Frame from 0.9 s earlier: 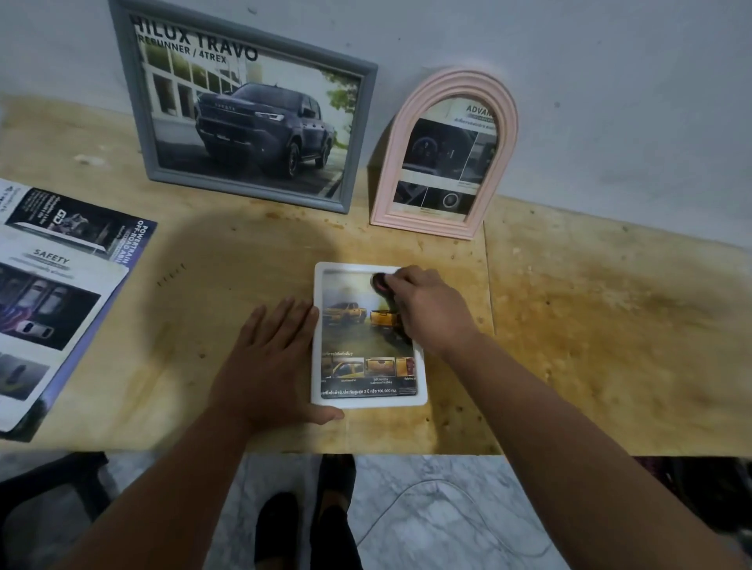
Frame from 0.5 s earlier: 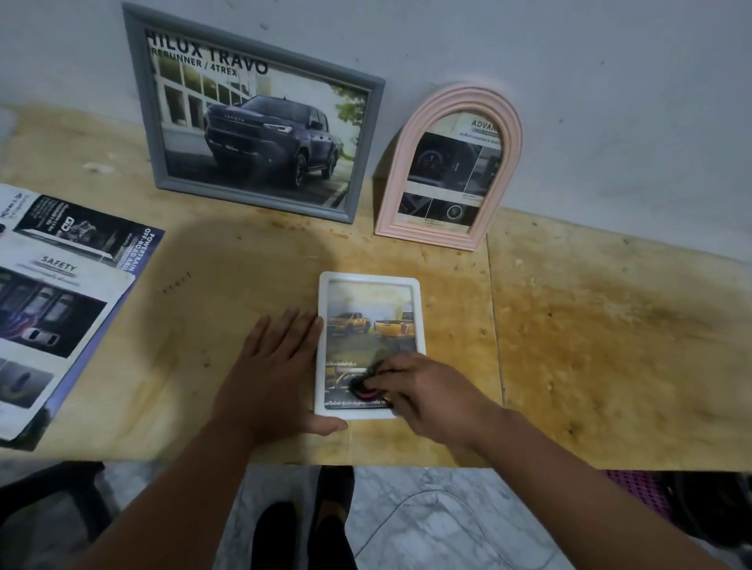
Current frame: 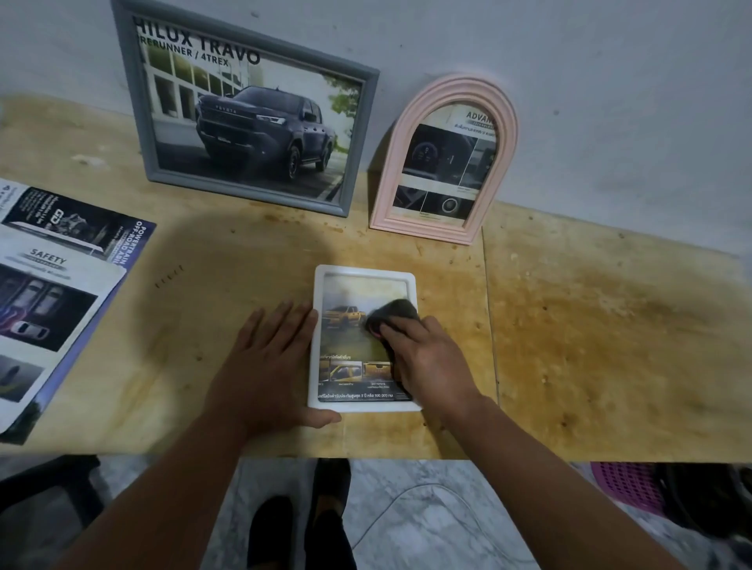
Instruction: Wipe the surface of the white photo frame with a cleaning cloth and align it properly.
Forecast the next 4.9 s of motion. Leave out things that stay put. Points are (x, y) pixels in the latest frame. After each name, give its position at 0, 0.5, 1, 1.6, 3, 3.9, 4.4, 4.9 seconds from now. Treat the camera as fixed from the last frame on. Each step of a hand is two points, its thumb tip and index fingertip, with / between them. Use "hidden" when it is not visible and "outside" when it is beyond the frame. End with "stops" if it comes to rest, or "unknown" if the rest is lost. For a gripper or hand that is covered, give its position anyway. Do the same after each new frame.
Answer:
black and red cleaning cloth: (391, 320) (388, 332) (383, 334) (384, 299) (378, 350) (351, 380) (387, 298) (380, 345)
right hand: (399, 353)/(386, 326) (385, 345)/(406, 304) (394, 371)/(392, 330) (393, 320)/(392, 289) (383, 364)/(385, 344) (355, 389)/(347, 380) (390, 307)/(397, 291) (386, 344)/(374, 337)

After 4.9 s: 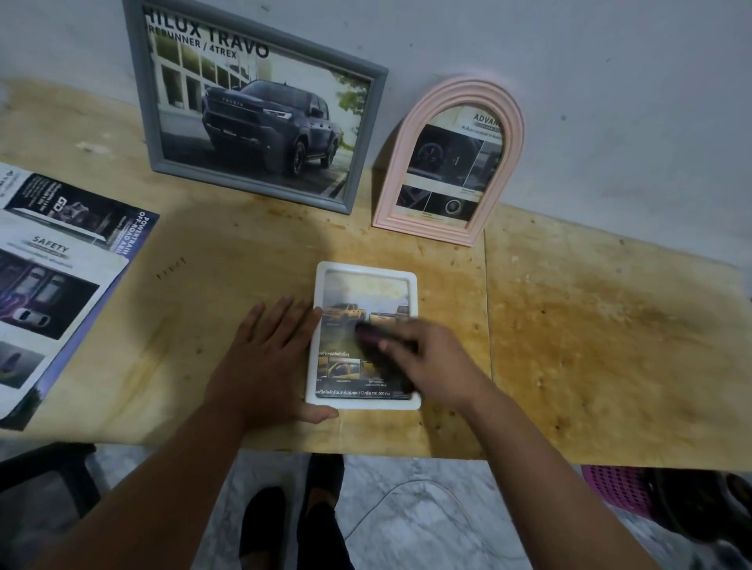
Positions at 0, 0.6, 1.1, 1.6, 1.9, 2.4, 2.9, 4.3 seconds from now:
black and red cleaning cloth: (380, 343) (388, 325) (381, 373) (336, 303) (348, 327) (322, 348) (401, 351) (552, 387)
left hand: (336, 418)/(311, 316) (336, 416)/(312, 314) (335, 418)/(310, 316) (333, 412)/(306, 315) (335, 412)/(306, 315) (334, 410)/(308, 315) (333, 416)/(304, 316) (346, 385)/(308, 311)
right hand: (386, 343)/(373, 336) (393, 319)/(382, 318) (384, 371)/(393, 375) (341, 314)/(334, 304) (356, 326)/(344, 321) (330, 360)/(323, 352) (407, 348)/(401, 349) (491, 346)/(494, 328)

